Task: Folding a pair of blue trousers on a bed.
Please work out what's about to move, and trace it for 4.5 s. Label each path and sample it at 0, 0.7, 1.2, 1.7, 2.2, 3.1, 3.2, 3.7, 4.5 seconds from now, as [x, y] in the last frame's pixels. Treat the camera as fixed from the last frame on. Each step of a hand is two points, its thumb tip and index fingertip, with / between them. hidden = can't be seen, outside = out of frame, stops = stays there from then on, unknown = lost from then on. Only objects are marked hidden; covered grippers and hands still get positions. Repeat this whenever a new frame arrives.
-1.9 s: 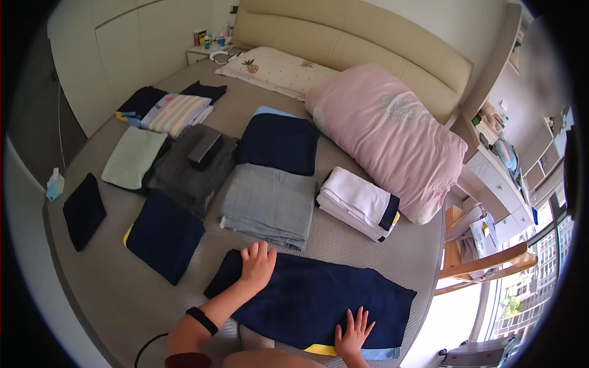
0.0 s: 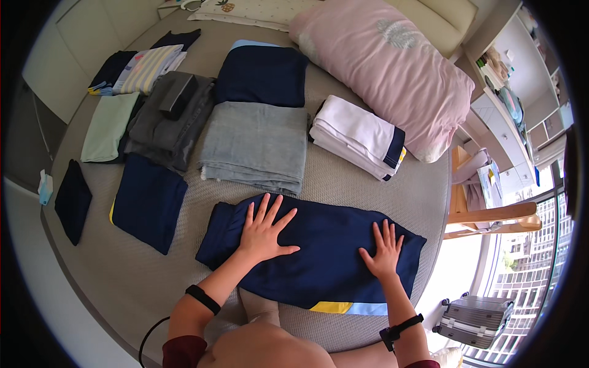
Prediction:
navy trousers with light blue and yellow stripe: [318, 253] [318, 253] [320, 254] [340, 243] [334, 271] [343, 269] [343, 269] [337, 270] [338, 262]
right hand: [359, 251]/[375, 225] [399, 243]/[413, 224] [426, 248]/[436, 250] [439, 288]/[440, 287] [418, 310]/[417, 301] [396, 266]/[414, 250] [394, 276]/[410, 258] [372, 325]/[369, 313] [385, 287]/[389, 288]

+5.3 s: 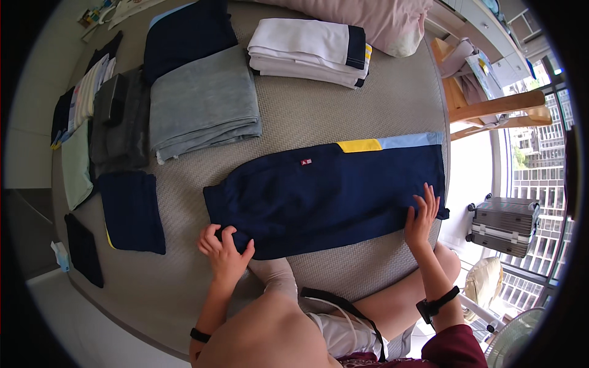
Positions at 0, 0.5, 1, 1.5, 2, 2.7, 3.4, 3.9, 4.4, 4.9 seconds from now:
left hand: [248, 243]/[232, 232] [225, 240]/[205, 229] [219, 224]/[216, 222] [220, 225]/[219, 221] [222, 231]/[212, 229] [250, 251]/[243, 251] [248, 248]/[243, 249] [250, 247]/[239, 248] [228, 232]/[200, 220] [220, 220]/[221, 203]
right hand: [414, 207]/[419, 194] [361, 236]/[361, 208] [357, 230]/[363, 202] [347, 228]/[348, 201] [296, 261]/[279, 245] [333, 246]/[316, 231] [442, 189]/[443, 197] [306, 251]/[301, 231] [290, 254]/[272, 233] [282, 260]/[277, 221]

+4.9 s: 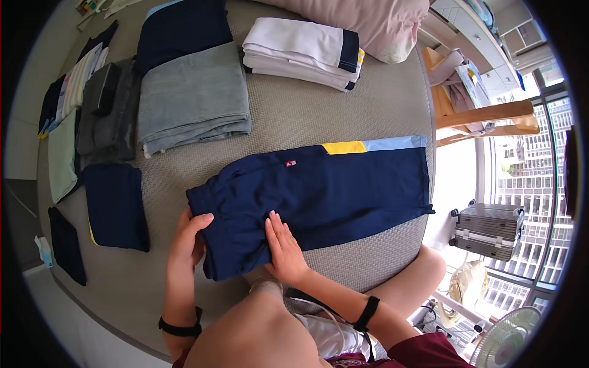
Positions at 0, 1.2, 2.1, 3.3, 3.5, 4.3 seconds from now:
navy trousers with light blue and yellow stripe: [318, 197] [360, 190] [353, 190] [351, 190] [349, 191] [341, 190]
left hand: [209, 215]/[210, 199] [305, 152]/[308, 138] [288, 146]/[291, 132] [316, 258]/[341, 235] [323, 264]/[350, 243] unknown
right hand: [269, 259]/[265, 220] [325, 234]/[310, 226] [312, 242]/[295, 239] [370, 217]/[367, 216] [366, 220]/[373, 214] [420, 206]/[418, 209]

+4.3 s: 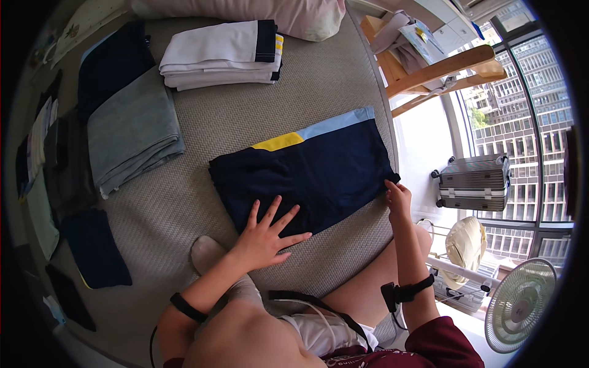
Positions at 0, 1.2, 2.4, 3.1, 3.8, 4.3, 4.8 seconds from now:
navy trousers with light blue and yellow stripe: [300, 182] [278, 181] [272, 194] [272, 200] stops
right hand: [387, 180]/[387, 184] [309, 216]/[308, 163] [321, 242]/[307, 214] [332, 238]/[333, 235] [279, 251]/[260, 225] [289, 199]/[279, 171] [277, 137]/[285, 143]

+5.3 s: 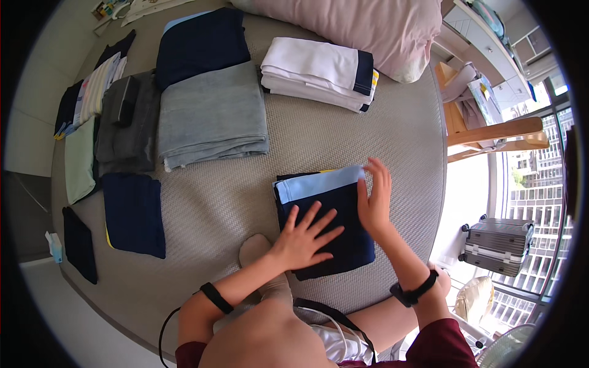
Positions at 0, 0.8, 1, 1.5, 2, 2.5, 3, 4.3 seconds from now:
navy trousers with light blue and yellow stripe: [326, 219] [324, 231] [302, 227] [115, 209] [125, 210] [130, 211] [104, 230] [130, 209]
left hand: [328, 258]/[346, 234] [300, 234]/[307, 216] [271, 232]/[284, 221] [119, 241]/[119, 228] [118, 228]/[121, 217] [138, 223]/[146, 209] [88, 253]/[88, 237] [110, 212]/[99, 202]
right hand: [357, 183]/[360, 170] [358, 232]/[354, 218] [365, 226]/[351, 203] [362, 212]/[347, 202] [353, 216]/[341, 207] stops

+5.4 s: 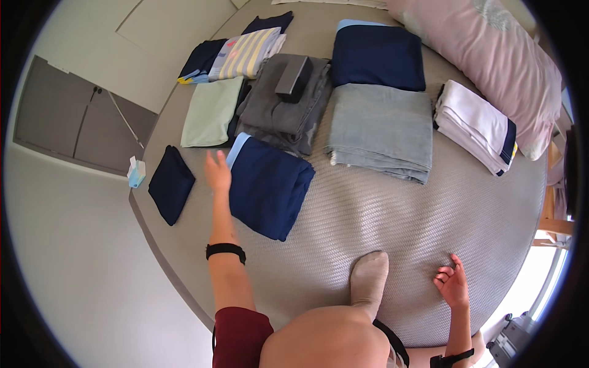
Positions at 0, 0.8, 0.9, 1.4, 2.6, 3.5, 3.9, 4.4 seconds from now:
dark navy trousers with side stripe: [171, 184] [171, 183] [177, 181] [168, 185] [481, 309] [501, 292] [476, 284] [474, 293]
left hand: [219, 152]/[207, 146] [194, 173]/[187, 176] [200, 176]/[197, 180] [249, 267]/[248, 265] [454, 338]/[453, 319] [443, 244]/[444, 239] [376, 215]/[380, 214] [382, 265]/[421, 254]
right hand: [460, 265]/[453, 255] [467, 264]/[462, 257] [467, 263]/[463, 255] [469, 276]/[466, 266] [506, 299]/[516, 285] [433, 294]/[445, 278] [395, 305]/[403, 287] [379, 324]/[380, 307]

